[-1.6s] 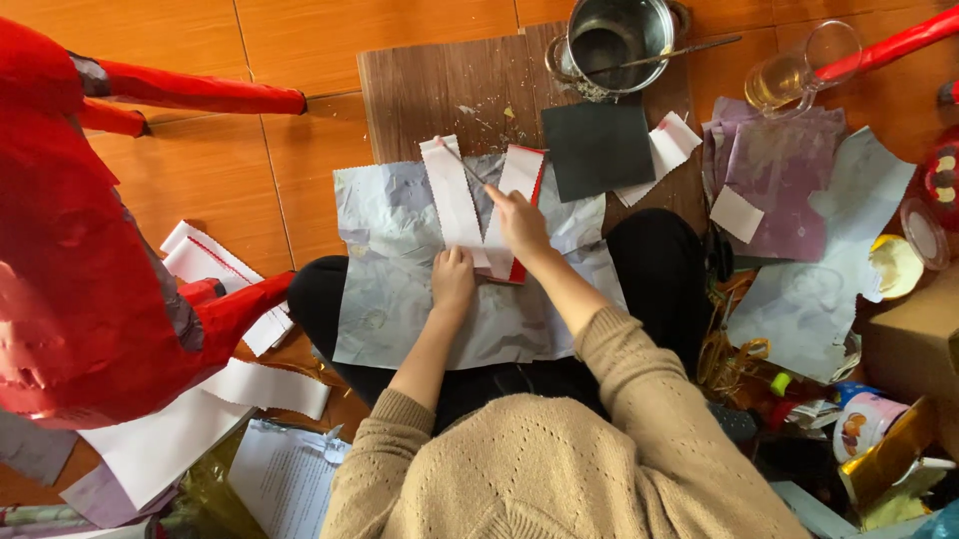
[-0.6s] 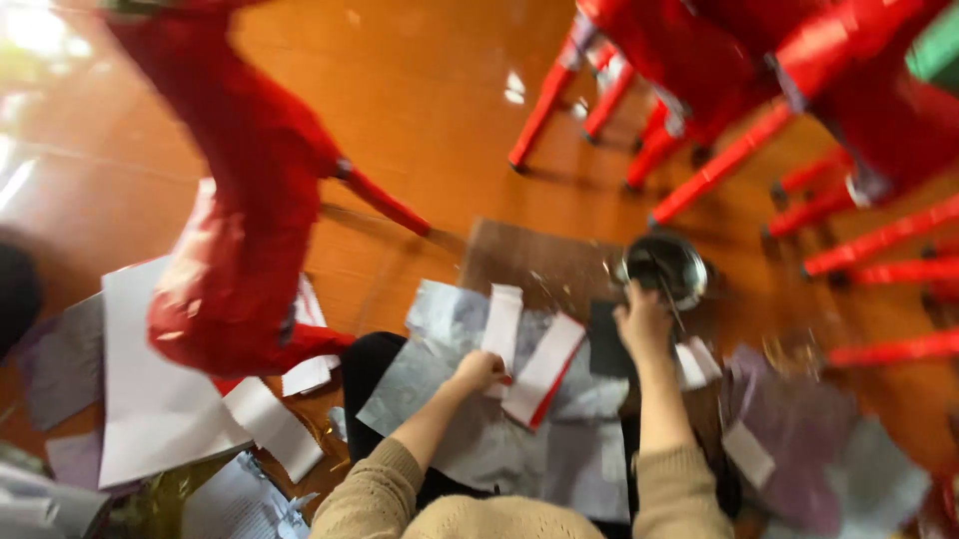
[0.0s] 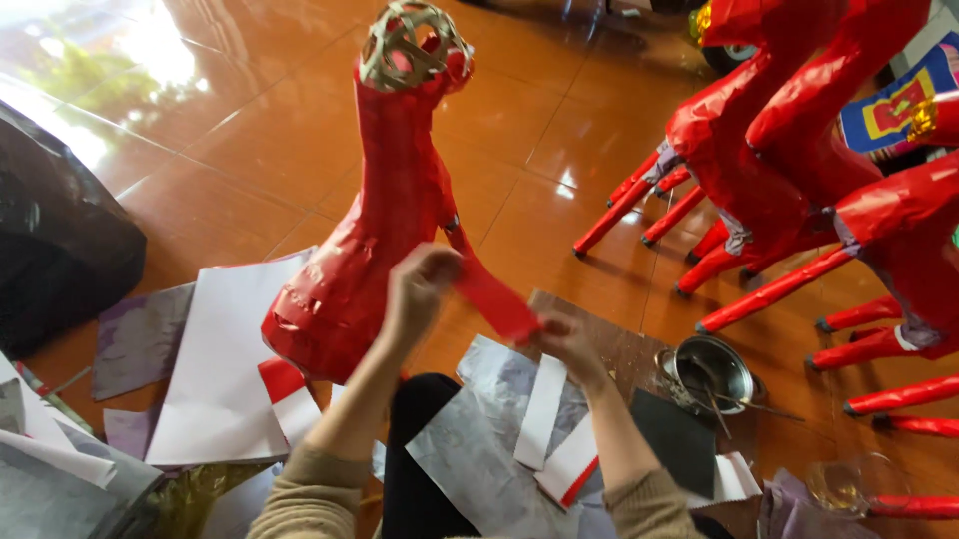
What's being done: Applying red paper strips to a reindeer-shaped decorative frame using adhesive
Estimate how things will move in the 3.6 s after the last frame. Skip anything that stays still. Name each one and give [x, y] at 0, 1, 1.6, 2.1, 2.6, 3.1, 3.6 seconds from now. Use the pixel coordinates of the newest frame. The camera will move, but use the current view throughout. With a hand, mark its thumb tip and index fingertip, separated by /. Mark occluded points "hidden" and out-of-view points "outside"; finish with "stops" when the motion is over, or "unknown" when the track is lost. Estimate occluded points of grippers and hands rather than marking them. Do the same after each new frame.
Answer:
red paper strip with white back: [491, 296] [401, 104] [397, 106] [389, 110] [390, 105] [393, 91] [395, 98]
left hand: [455, 269]/[467, 262] [359, 49]/[369, 73] [365, 62]/[370, 74] [362, 69]/[364, 72] [351, 77]/[354, 73] [327, 51]/[377, 73] [330, 63]/[379, 83]
right hand: [521, 344]/[525, 328] [434, 110]/[433, 121] [429, 109]/[428, 118] [424, 113]/[424, 119] [428, 111]/[434, 111] [444, 93]/[463, 83] [459, 80]/[471, 72]

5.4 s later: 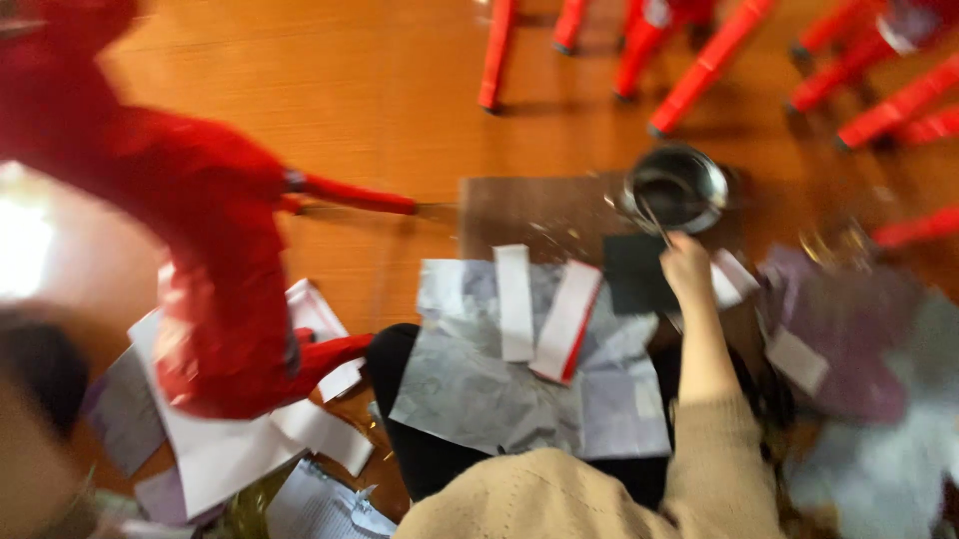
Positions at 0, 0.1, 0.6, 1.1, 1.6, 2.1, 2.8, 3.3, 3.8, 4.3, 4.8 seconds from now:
thin glue applicator stick: [661, 229] [632, 219] [159, 174] [155, 209] [333, 211] [665, 222] [635, 248] stops
red paper strip with white back: hidden hidden outside outside outside [37, 95] [37, 106] [54, 94] [59, 92] [28, 100] [29, 103]
left hand: [121, 100]/[93, 42] [43, 102]/outside [96, 86]/[34, 4] [150, 110]/[85, 32] [158, 110]/outside outside outside outside/[14, 91] outside/[13, 106] outside outside
right hand: [668, 253]/[658, 238] [647, 266]/[639, 252] [311, 195]/[294, 179] [300, 221]/[279, 208] [414, 245]/[403, 216] [687, 223]/[688, 223] [125, 118]/[128, 126] [134, 112]/[144, 117] [139, 114]/[145, 119] [83, 64]/[91, 26] [79, 68]/[115, 30]

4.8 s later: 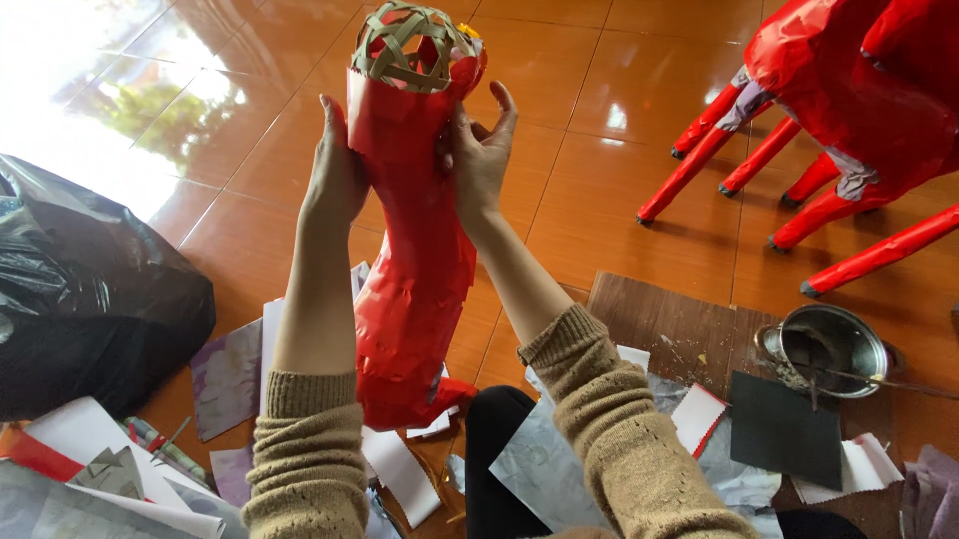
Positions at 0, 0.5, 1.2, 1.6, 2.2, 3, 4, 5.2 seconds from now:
red paper reindeer with woven bamboo head: [420, 247] [420, 247] [420, 247] [420, 247] [448, 248] [778, 257] [752, 291] [752, 291]
thin glue applicator stick: [812, 382] [812, 382] [812, 382] [812, 382] [812, 382] hidden [829, 371] [759, 509]
red paper strip with white back: [632, 359] [632, 359] [632, 359] [632, 359] [632, 359] [632, 359] [632, 359] [697, 405]
left hand: [324, 96]/[385, 100] [331, 100]/[385, 109] [280, 169]/[296, 154] [523, 274]/[482, 268] [545, 221]/[540, 229] [687, 334]/[686, 288] [629, 421]/[624, 409] [629, 445]/[621, 434]
right hand: [460, 105]/[486, 87] [450, 178]/[459, 101] [532, 213]/[535, 177] [701, 429]/[695, 411] [712, 416]/[701, 400] [754, 349]/[777, 330] [811, 382]/[828, 387] [816, 538]/[799, 526]

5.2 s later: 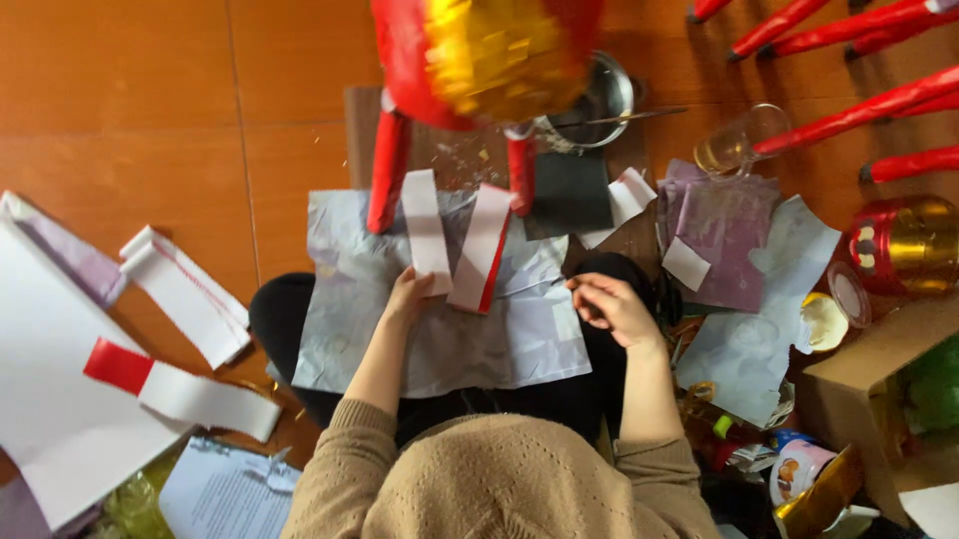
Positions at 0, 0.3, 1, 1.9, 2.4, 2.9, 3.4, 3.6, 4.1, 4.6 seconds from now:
thin glue applicator stick: [539, 284] [443, 225] [441, 324] [449, 202] [596, 185] [612, 167] stops
red paper strip with white back: [426, 232] [426, 236] [428, 238] [415, 236] [432, 229] [494, 245] [503, 215] outside outside outside
left hand: [439, 271]/[433, 262] [436, 271]/[433, 264] [422, 273]/[420, 279] [420, 280]/[401, 268] [431, 273]/[433, 243] [444, 246]/[482, 231] [395, 247]/[392, 232] outside outside outside
right hand: [582, 289]/[570, 284] [476, 251]/[460, 234] [475, 359]/[464, 349] [470, 242]/[463, 225] [601, 247]/[599, 229] [496, 264]/[475, 253] [648, 218]/[648, 210] outside outside outside

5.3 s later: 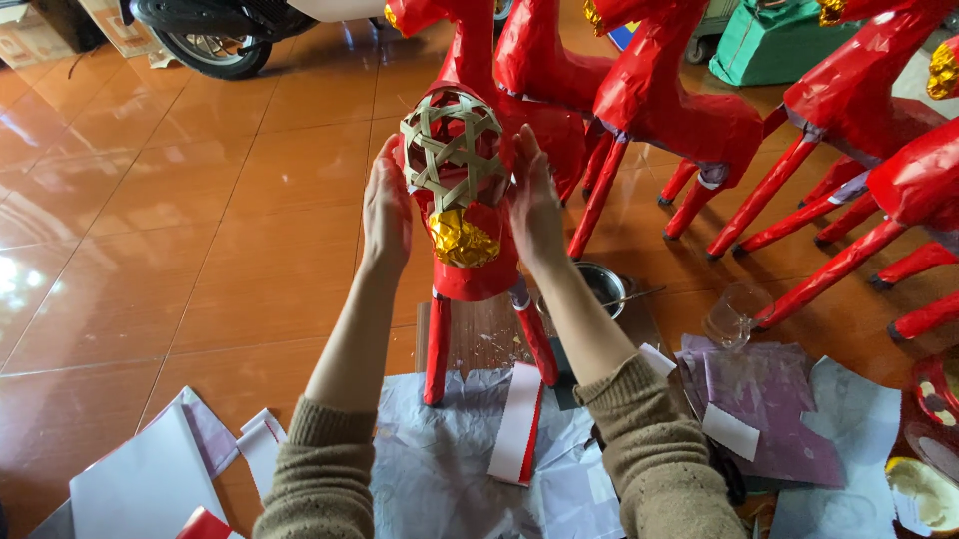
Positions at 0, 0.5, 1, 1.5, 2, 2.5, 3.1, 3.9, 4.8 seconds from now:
red paper reindeer with woven bamboo head: [468, 225] [455, 226] [459, 258] stops
thin glue applicator stick: [592, 322] [592, 322] [605, 314] [615, 307] [585, 329] [518, 410] [499, 451] [506, 433] [511, 385]
red paper strip with white back: [514, 422] [514, 422] [514, 422] [526, 415] [487, 423] [483, 416] [484, 418] [475, 411] [481, 416]
left hand: [388, 153]/[401, 128] [372, 152]/[406, 133] [469, 406]/[467, 410] [515, 455]/[499, 446] [487, 445]/[486, 445] [488, 440]/[487, 442] [484, 446]/[492, 451] [474, 430]/[474, 444] [478, 437]/[480, 442]
right hand: [536, 153]/[517, 126] [522, 211]/[506, 182] [614, 336]/[613, 333] [621, 320]/[623, 325] [609, 354]/[602, 357] [550, 438]/[543, 426] [528, 477]/[521, 472] [542, 483]/[525, 457] [534, 433]/[523, 406]

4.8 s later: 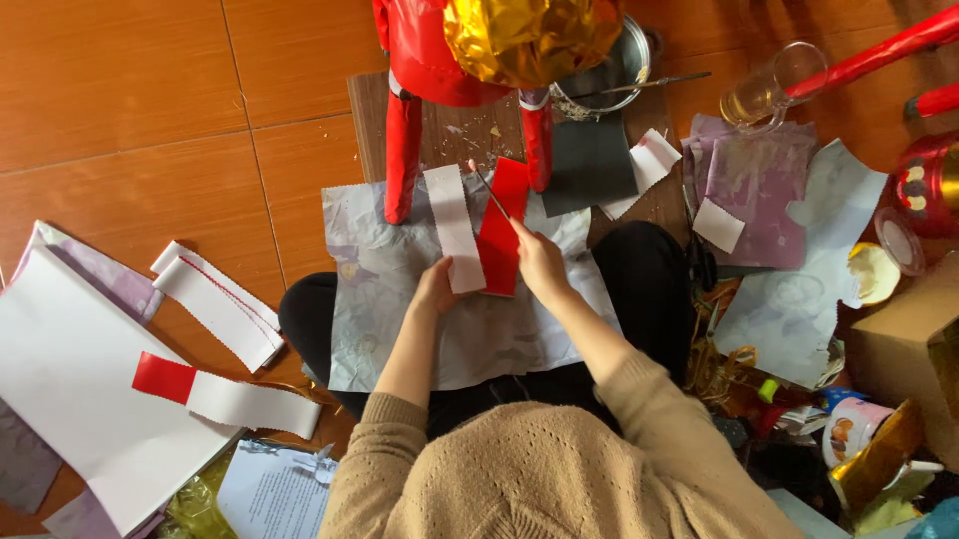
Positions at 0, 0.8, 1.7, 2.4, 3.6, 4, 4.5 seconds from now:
red paper reindeer with woven bamboo head: [472, 52] [472, 52] [472, 52] [472, 52] [472, 52] [472, 52] outside
thin glue applicator stick: [493, 195] [603, 75] [645, 145] [645, 145] hidden hidden hidden
red paper strip with white back: [454, 228] [484, 194] outside outside hidden hidden outside
left hand: [452, 251]/[451, 251] [451, 188]/[479, 185] outside outside outside outside outside
right hand: [522, 248]/[508, 220] [611, 133]/[608, 109] unknown

